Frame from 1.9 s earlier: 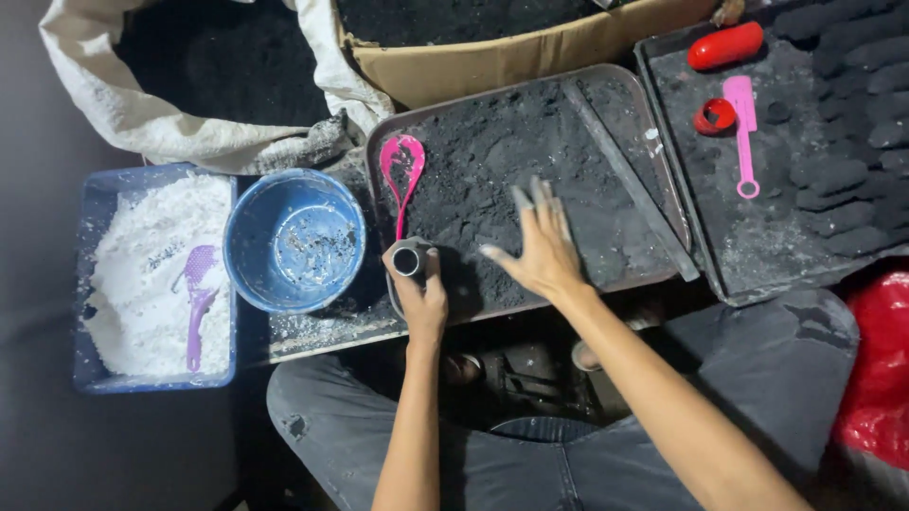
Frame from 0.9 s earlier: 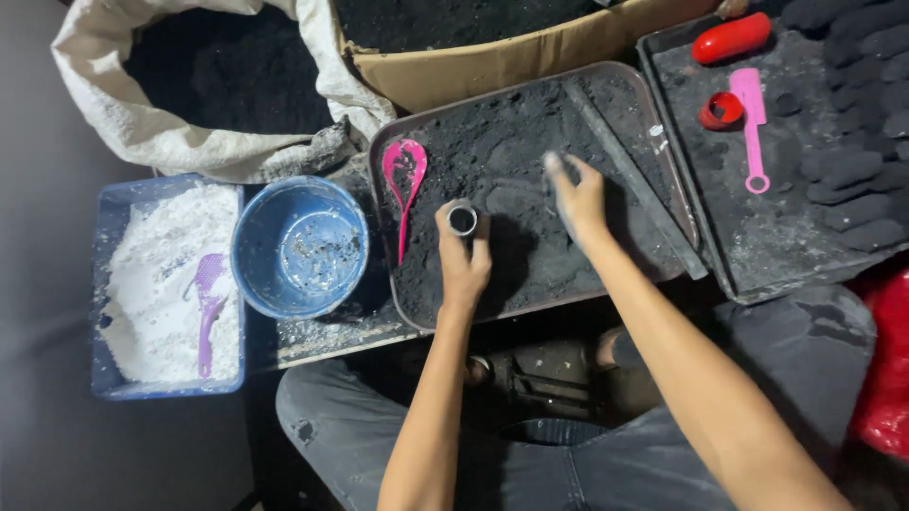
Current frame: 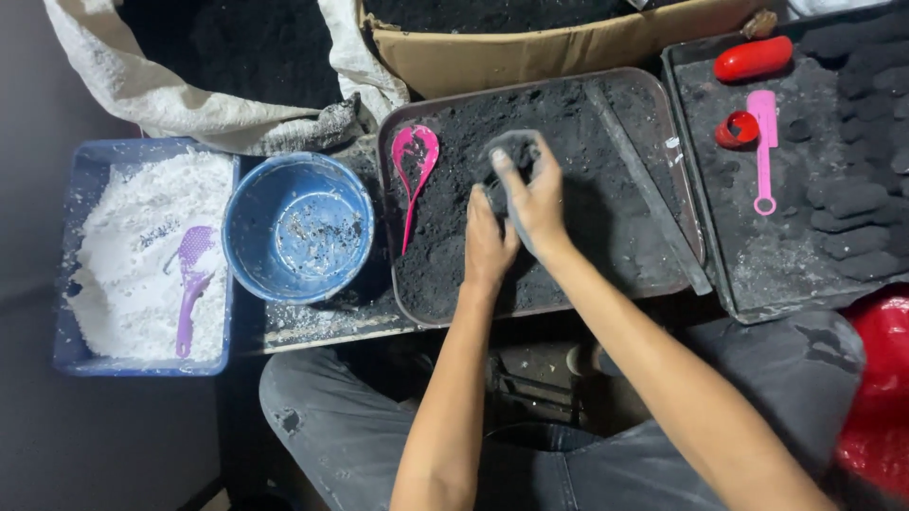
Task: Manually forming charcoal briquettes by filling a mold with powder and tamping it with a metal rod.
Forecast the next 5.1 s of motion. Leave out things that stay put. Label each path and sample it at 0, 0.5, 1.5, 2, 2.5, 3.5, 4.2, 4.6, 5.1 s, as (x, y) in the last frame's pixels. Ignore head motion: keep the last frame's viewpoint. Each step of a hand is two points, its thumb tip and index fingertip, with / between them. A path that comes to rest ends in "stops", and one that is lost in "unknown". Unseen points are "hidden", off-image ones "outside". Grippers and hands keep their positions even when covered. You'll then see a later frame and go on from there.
right hand: (493, 150)/(498, 138) (510, 196)/(504, 170) (550, 226)/(535, 212) (538, 165)/(572, 116) (524, 181)/(524, 152) (561, 133)/(546, 152) (488, 207)/(481, 177) (505, 208)/(498, 189) (505, 225)/(495, 208)

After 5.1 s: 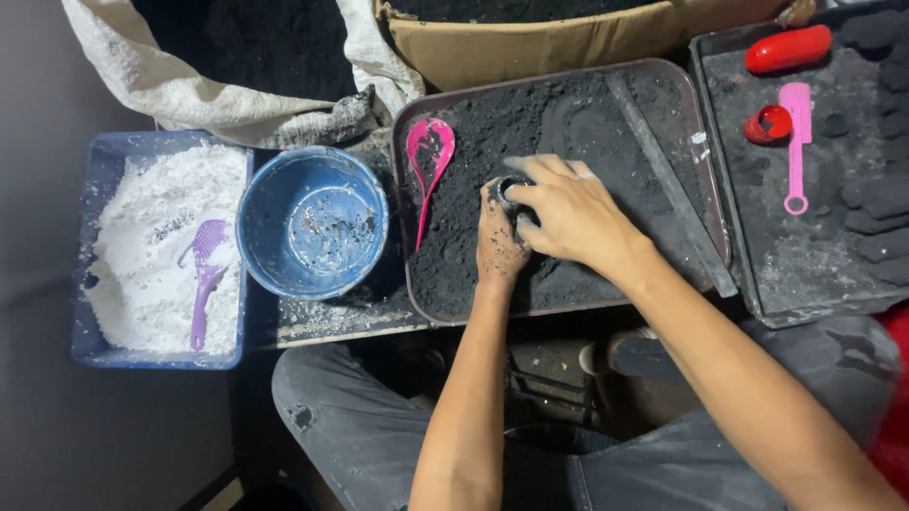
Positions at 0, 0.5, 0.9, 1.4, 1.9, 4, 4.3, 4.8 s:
left hand: (521, 217)/(494, 179) (517, 214)/(503, 177) (519, 209)/(503, 173) (519, 209)/(503, 175) (515, 212)/(502, 179) (568, 245)/(552, 218) (531, 212)/(504, 190) (542, 206)/(532, 195)
right hand: (521, 224)/(512, 206) (538, 144)/(525, 135) (473, 158)/(466, 139) (552, 285)/(551, 242) (558, 231)/(575, 240) (475, 17)/(467, 0) (596, 138)/(595, 115) (571, 265)/(572, 239)

